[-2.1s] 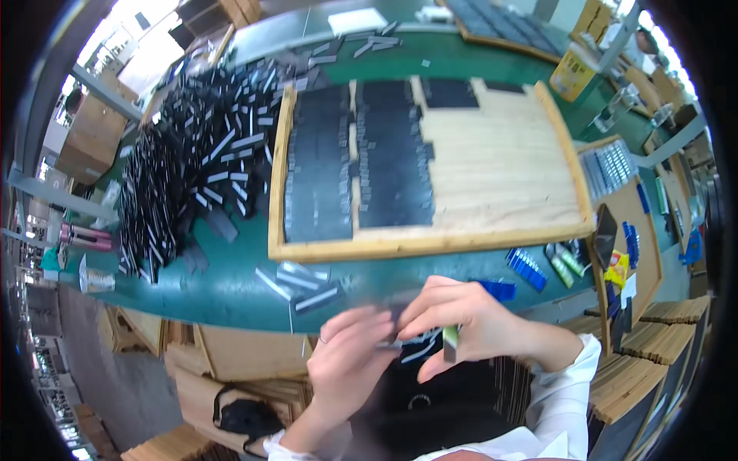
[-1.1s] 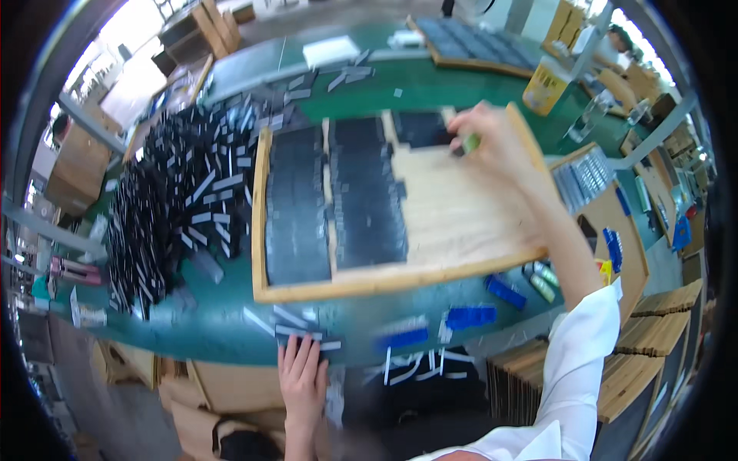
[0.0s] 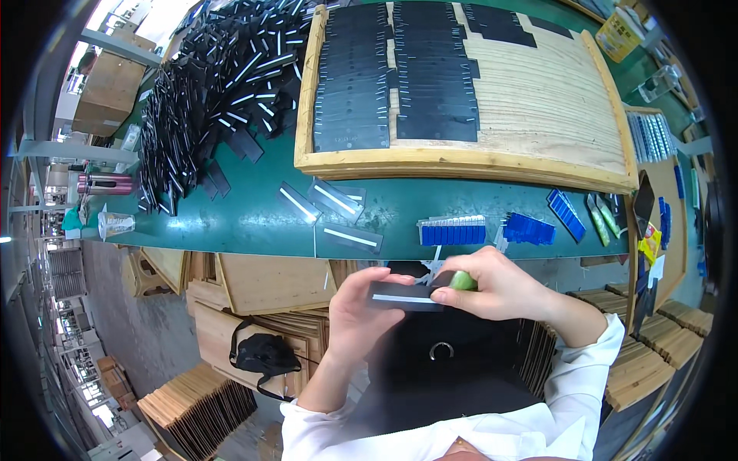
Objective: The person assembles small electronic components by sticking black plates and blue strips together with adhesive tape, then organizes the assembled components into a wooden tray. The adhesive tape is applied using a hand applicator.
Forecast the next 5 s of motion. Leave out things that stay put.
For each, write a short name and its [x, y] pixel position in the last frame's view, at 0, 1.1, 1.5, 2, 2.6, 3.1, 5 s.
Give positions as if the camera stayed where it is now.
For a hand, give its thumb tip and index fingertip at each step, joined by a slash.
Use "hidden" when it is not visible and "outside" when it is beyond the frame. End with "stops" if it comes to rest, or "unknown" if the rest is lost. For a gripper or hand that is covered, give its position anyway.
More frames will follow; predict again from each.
green-handled hand applicator: [457, 281] [485, 269] [479, 312] [480, 300] [474, 297] [476, 298] [498, 278]
black plate with adhesive tape: [405, 297] [409, 264] [420, 270] [420, 271] [434, 265] [433, 266] [418, 280]
blue segmented strip: hidden [448, 237] [429, 275] [431, 282] [423, 283] [422, 285] [415, 291]
left hand: [404, 321]/[382, 263] [398, 285]/[384, 251] [417, 293]/[392, 249] [420, 297]/[395, 252] [415, 302]/[389, 251] [416, 301]/[390, 251] [442, 301]/[440, 278]
right hand: [438, 297]/[439, 275] [473, 254]/[470, 234] [469, 288]/[465, 280] [454, 294]/[458, 263] [441, 294]/[454, 261] [440, 297]/[458, 262] [456, 285]/[461, 278]

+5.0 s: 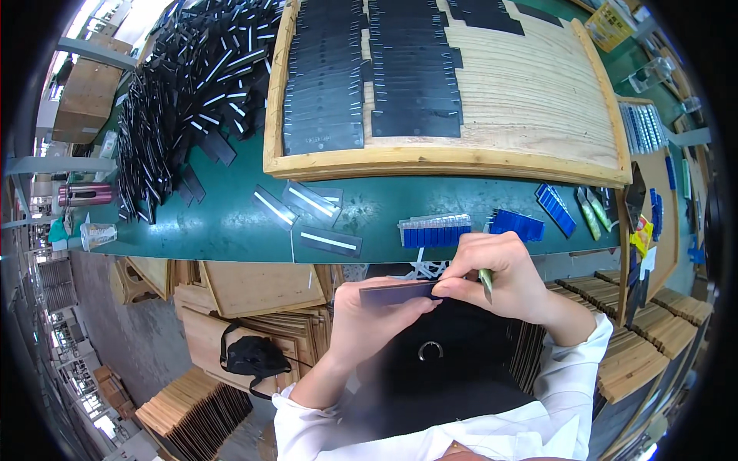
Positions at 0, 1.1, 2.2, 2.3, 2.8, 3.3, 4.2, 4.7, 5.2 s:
green-handled hand applicator: [485, 281] [521, 64] [554, 59] [553, 57] [509, 43] [518, 40] [576, 52] [483, 237] [430, 280]
black plate with adhesive tape: [398, 293] [478, 30] [524, 41] [521, 38] [477, 24] [480, 26] stops
black plate with adhesive tape: [330, 242] [327, 239] [331, 243] [330, 244] [331, 244] [332, 243] [340, 256] [353, 256] [381, 288]
left hand: [427, 305]/[424, 281] [352, 266]/[341, 241] [342, 271]/[337, 243] [341, 270]/[337, 244] unknown
right hand: [441, 289]/[446, 282] [511, 67]/[509, 59] [552, 71]/[548, 51] [549, 67]/[544, 47] [508, 46]/[503, 26] [518, 47]/[500, 17] [560, 58]/[556, 30] [482, 246]/[471, 217] [403, 296]/[402, 284]

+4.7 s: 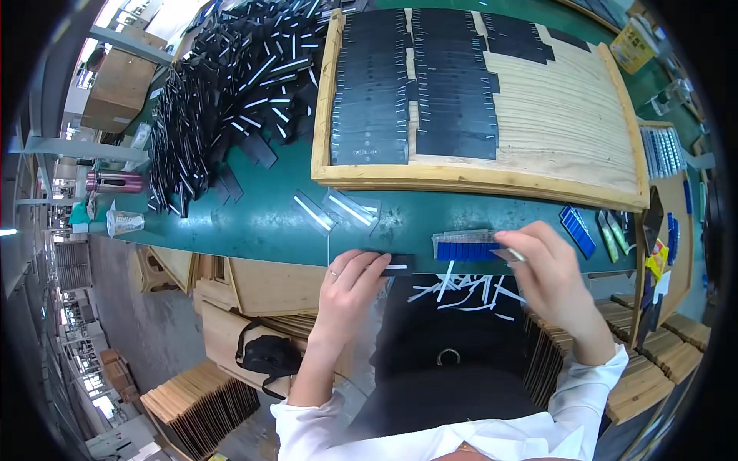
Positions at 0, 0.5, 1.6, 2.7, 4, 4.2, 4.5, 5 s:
green-handled hand applicator: [511, 255] [458, 293] [499, 276] [489, 310] [487, 285] [507, 285] [523, 291] [524, 296]
black plate with adhesive tape: [386, 265] [412, 297] [409, 282] [437, 287] [438, 297] [443, 297] [448, 291] [433, 290]
blue segmented strip: [466, 250] [466, 250] [465, 252] [445, 292] [440, 301] [445, 301] [449, 295] [433, 296]
left hand: [378, 279]/[385, 257] [415, 304]/[402, 298] [404, 297]/[395, 263] [433, 307]/[412, 261] [434, 320]/[412, 275] [438, 320]/[417, 275] [420, 296]/[400, 267] [447, 295]/[458, 286]
right hand: [509, 263]/[502, 236] [431, 306]/[432, 295] [481, 269]/[483, 248] [465, 304]/[474, 275] [456, 296]/[477, 251] [471, 291]/[486, 282] [478, 292]/[485, 287] [475, 293]/[481, 287]

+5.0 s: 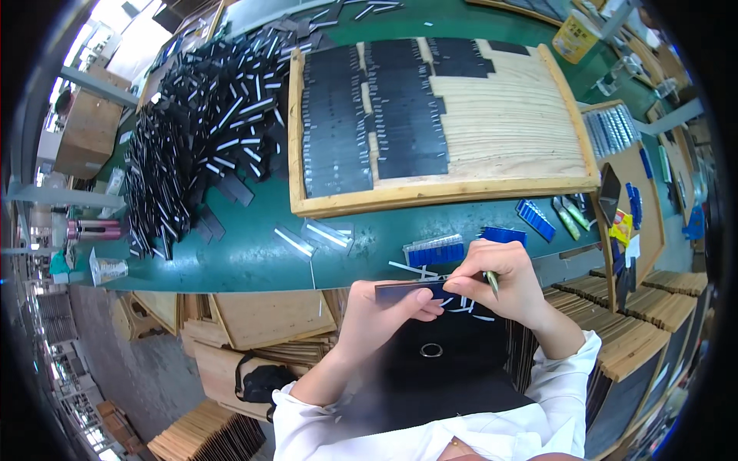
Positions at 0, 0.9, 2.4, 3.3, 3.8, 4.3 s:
green-handled hand applicator: [491, 281] [545, 252] [481, 92] hidden hidden [607, 200]
black plate with adhesive tape: [412, 292] [515, 276] [458, 75] stops
bunch of black taped plates: hidden hidden hidden [171, 218] [183, 212] [214, 212]
left hand: [425, 293]/[433, 284] [485, 284]/[494, 256] [453, 201]/[431, 140] [180, 192]/[162, 199] [210, 206]/[183, 205] [237, 203]/[209, 197]
right hand: [448, 287]/[453, 281] [509, 285]/[505, 257] [482, 88]/[483, 81] unknown

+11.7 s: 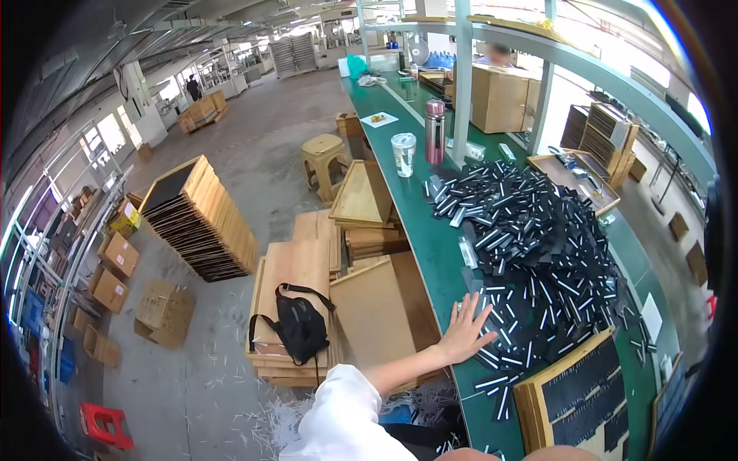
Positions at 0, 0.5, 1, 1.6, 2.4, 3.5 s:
green-handled hand applicator: hidden hidden hidden hidden outside [503, 458]
black plate with adhesive tape: hidden hidden hidden hidden [478, 358] [486, 444]
left hand: [494, 335]/[490, 305] [484, 350]/[491, 324] [472, 359]/[482, 328] [465, 350]/[480, 341] [466, 362]/[487, 348] [474, 447]/[498, 433]

